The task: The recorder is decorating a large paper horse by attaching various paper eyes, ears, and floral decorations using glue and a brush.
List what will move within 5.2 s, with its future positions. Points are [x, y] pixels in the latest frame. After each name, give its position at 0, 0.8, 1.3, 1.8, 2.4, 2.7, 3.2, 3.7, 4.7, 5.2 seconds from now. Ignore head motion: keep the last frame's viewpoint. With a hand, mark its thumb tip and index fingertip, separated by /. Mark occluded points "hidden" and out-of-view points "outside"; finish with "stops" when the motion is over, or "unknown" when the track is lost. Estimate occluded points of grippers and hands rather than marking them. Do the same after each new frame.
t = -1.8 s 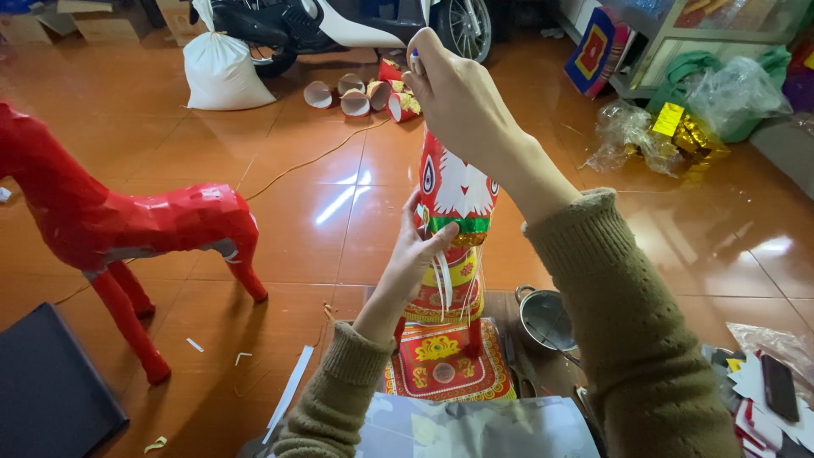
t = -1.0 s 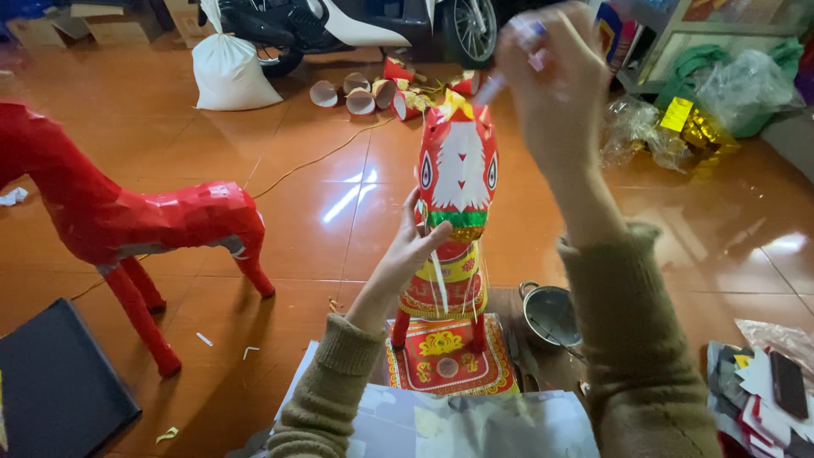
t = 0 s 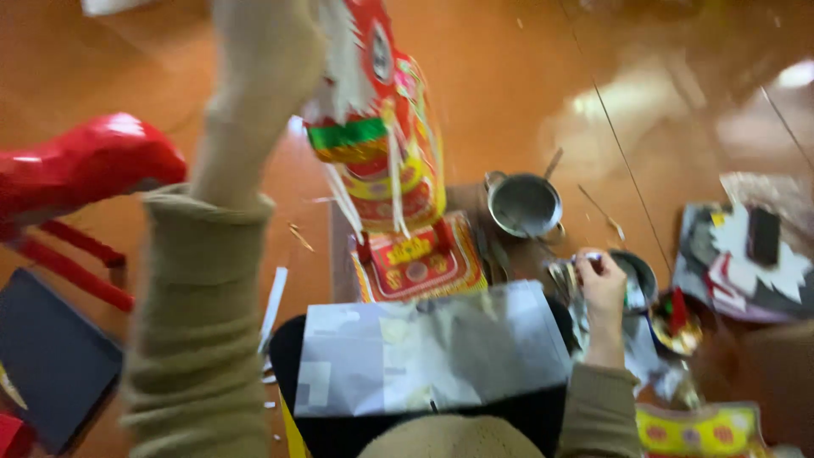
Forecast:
small blue-handled tool: [579, 260] [573, 303] stops
red paper horse ear: hidden [696, 291] [680, 304] [738, 305] [479, 300] [466, 314] [447, 335] [470, 367] [479, 384] [481, 389]
red paper horse ear: hidden [697, 295] [680, 308] [739, 308] [474, 305] [457, 319] [433, 340] [457, 379] [458, 395] [452, 399]
small gold packet of paper decorations: hidden [715, 389] [715, 389] [715, 389] [715, 389] [715, 389] [715, 389] [718, 403] [661, 339] [634, 353]
left hand: [319, 38]/outside [310, 208]/[328, 190] unknown
right hand: [577, 257]/[581, 252] [618, 303]/[616, 302] [685, 314]/[692, 309] [718, 310]/[725, 311] [481, 309]/[478, 304] [472, 322]/[472, 326] [577, 315]/[579, 316] [710, 407]/[717, 408] [653, 369]/[653, 361] [629, 374]/[630, 370]

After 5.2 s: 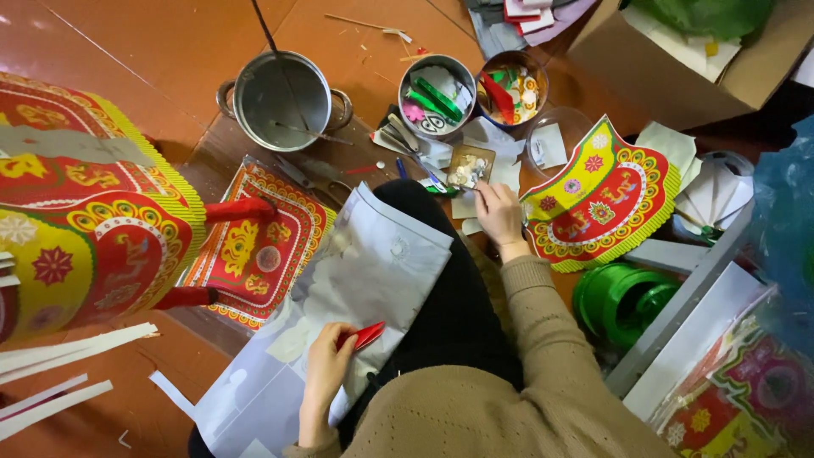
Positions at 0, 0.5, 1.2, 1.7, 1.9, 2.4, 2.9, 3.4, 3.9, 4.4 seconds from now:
red paper horse ear: [368, 333] [359, 333] [331, 319] [314, 316] [304, 315] [289, 315] [257, 346] [236, 324] [254, 322] [257, 322]
red paper horse ear: [370, 338] [363, 337] [353, 319] [345, 315] stops
small gold paper cutout: hidden hidden [479, 155] [482, 159] [459, 155] [319, 298] [308, 304] [297, 310] [287, 316] [287, 316]
small gold paper cutout: hidden hidden hidden hidden hidden [311, 305] [317, 330] [300, 321] stops
left hand: [353, 341]/[354, 337] [348, 343]/[349, 336] [329, 330]/[328, 321] [314, 327]/[313, 317] [306, 326]/[304, 310] [324, 315]/[300, 304] [289, 336]/[267, 335] [265, 316]/[244, 315] [278, 318]/[259, 314] [281, 325]/[261, 316]
right hand: [479, 190]/[477, 186] [476, 164]/[478, 169] [485, 153]/[483, 147] [482, 160]/[484, 157] [459, 157]/[457, 152] [320, 307]/[322, 298] [339, 315]/[332, 312] [274, 295]/[272, 286] [255, 153]/[260, 136] [257, 161]/[241, 126]

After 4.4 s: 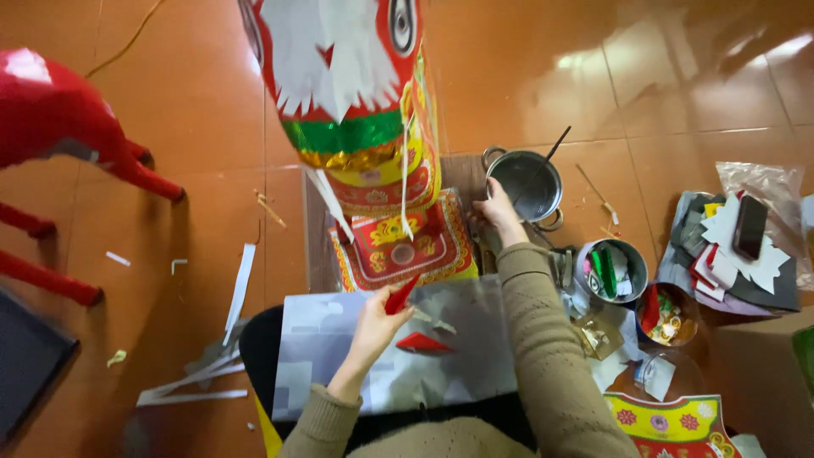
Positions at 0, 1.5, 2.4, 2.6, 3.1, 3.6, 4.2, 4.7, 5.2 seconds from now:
red paper horse ear: [401, 295] [380, 311] [399, 318] [399, 318] [405, 316] [403, 317] [403, 271] stops
red paper horse ear: [421, 343] [421, 343] [421, 343] [421, 343] [421, 343] [421, 343] [427, 345] [413, 317] [397, 297]
small gold paper cutout: [421, 316] hidden [404, 312] [403, 311] [407, 312] [405, 317] hidden hidden hidden
left hand: [413, 314]/[406, 294] [398, 338]/[387, 322] [406, 344]/[401, 319] [403, 337]/[402, 323] [401, 331]/[407, 327] [396, 327]/[405, 322] [422, 358]/[425, 331] [419, 328]/[417, 314] [394, 311]/[400, 296]
right hand: [474, 203]/[487, 177] [422, 335]/[414, 320] [401, 326]/[404, 321] [396, 318]/[401, 315] [401, 324]/[420, 266] [411, 313]/[427, 259] [474, 211]/[482, 192] [482, 215]/[492, 187] [496, 245]/[497, 220]

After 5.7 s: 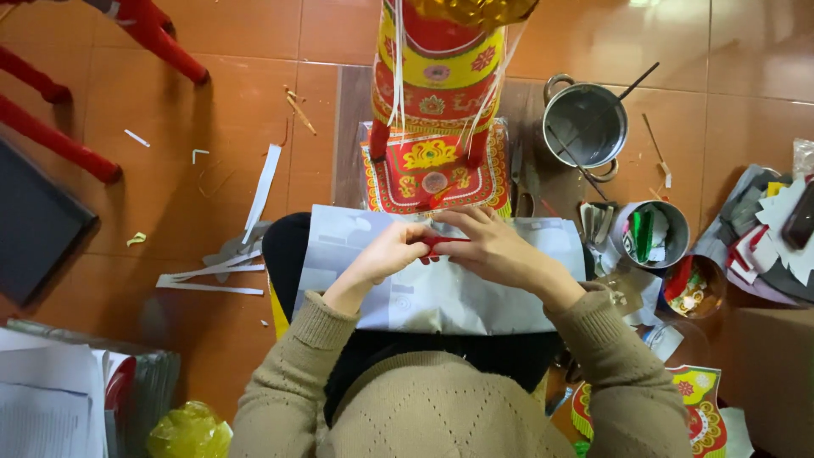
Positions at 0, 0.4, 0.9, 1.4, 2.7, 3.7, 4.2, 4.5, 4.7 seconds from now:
red paper horse ear: [436, 198] [436, 198] [436, 198] [436, 198] [436, 198] hidden hidden hidden [483, 248]
red paper horse ear: [441, 243] [441, 251] [429, 221] [441, 233] [443, 243] [458, 252] hidden hidden hidden
small gold paper cutout: [468, 252] [466, 251] [464, 250] [460, 244] [449, 237] [462, 250] hidden hidden hidden
left hand: [428, 250]/[444, 241] [426, 256]/[441, 252] [420, 229]/[430, 226] [438, 251]/[442, 226] [439, 248]/[444, 250] [421, 213]/[423, 210] [452, 213]/[460, 205] [464, 249]/[494, 243] [463, 275]/[470, 273]
right hand: [450, 251]/[433, 247] [461, 245]/[457, 249] [473, 263]/[470, 247] [460, 245]/[460, 241] [440, 243]/[445, 242] [476, 235]/[473, 238] unknown

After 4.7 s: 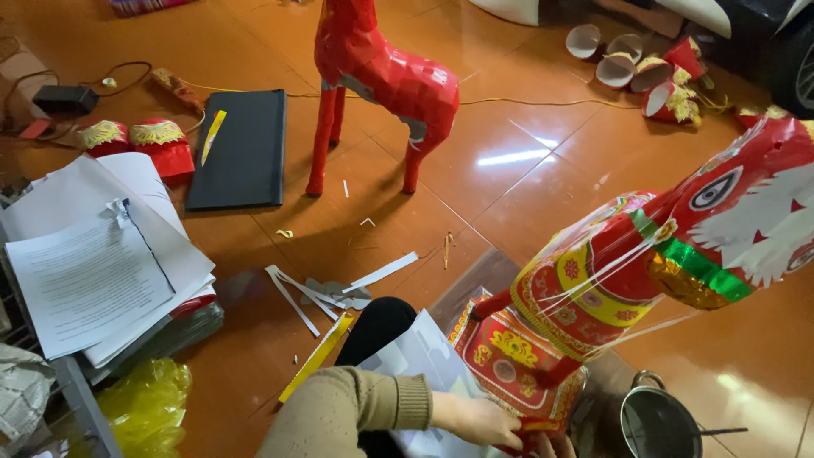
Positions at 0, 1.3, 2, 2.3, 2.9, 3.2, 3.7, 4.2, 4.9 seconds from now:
red paper horse ear: [534, 429] [546, 386] [540, 363] [536, 356] [527, 328] [531, 329] [529, 339] [526, 336] [522, 328]
red paper horse ear: hidden [542, 392] [532, 376] [534, 367] [532, 340] [536, 343] [529, 347] stops
thin glue brush stick: hidden [663, 412] [658, 410] [676, 415] [590, 409] [592, 407] [609, 399] [597, 401] [649, 446]
left hand: [502, 441]/[509, 445] [524, 412]/[522, 408] [527, 397]/[523, 393] [535, 374]/[531, 377] [531, 354]/[533, 354] [533, 356]/[535, 356] [519, 349]/[519, 359] stops
right hand: [540, 433]/[538, 420] [637, 426]/[651, 423] [646, 439]/[642, 422] [652, 439]/[654, 425] outside/[586, 451] outside/[585, 447] outside/[598, 441] [585, 454]/[579, 434] outside/[605, 448]

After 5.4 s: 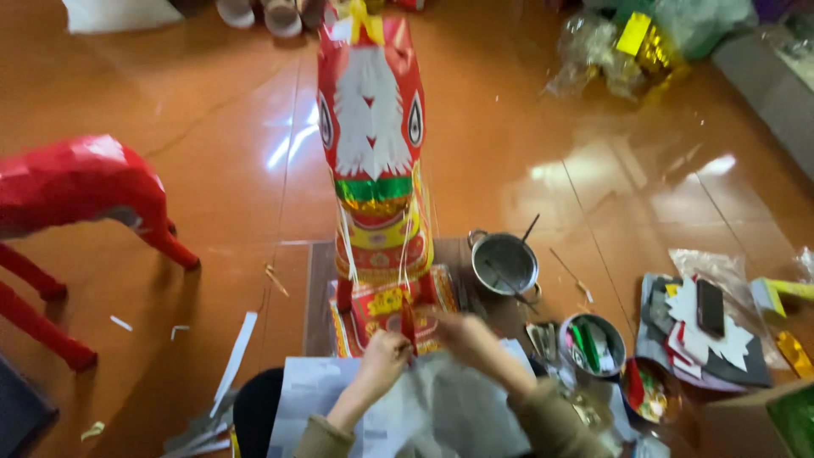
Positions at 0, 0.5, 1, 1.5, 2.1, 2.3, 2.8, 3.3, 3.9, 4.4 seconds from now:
red paper horse ear: [407, 322] [380, 323] [275, 27] outside outside outside outside outside outside outside
red paper horse ear: [411, 323] [473, 274] outside outside outside outside outside outside outside outside
left hand: [407, 352]/[410, 354] [377, 338]/[383, 308] [311, 84]/[291, 11] [350, 40]/outside [362, 74]/[382, 20] [366, 87]/[402, 17] [364, 54]/outside [372, 47]/outside [374, 66]/outside [369, 21]/outside
right hand: [432, 337]/[420, 316] [468, 292]/[460, 294] [461, 20]/[460, 12] [432, 60]/[433, 43] [444, 72]/[425, 37] [449, 79]/[432, 47] [447, 76]/[428, 55] [459, 77]/[433, 57] [429, 46]/[439, 77] [422, 56]/[422, 63]

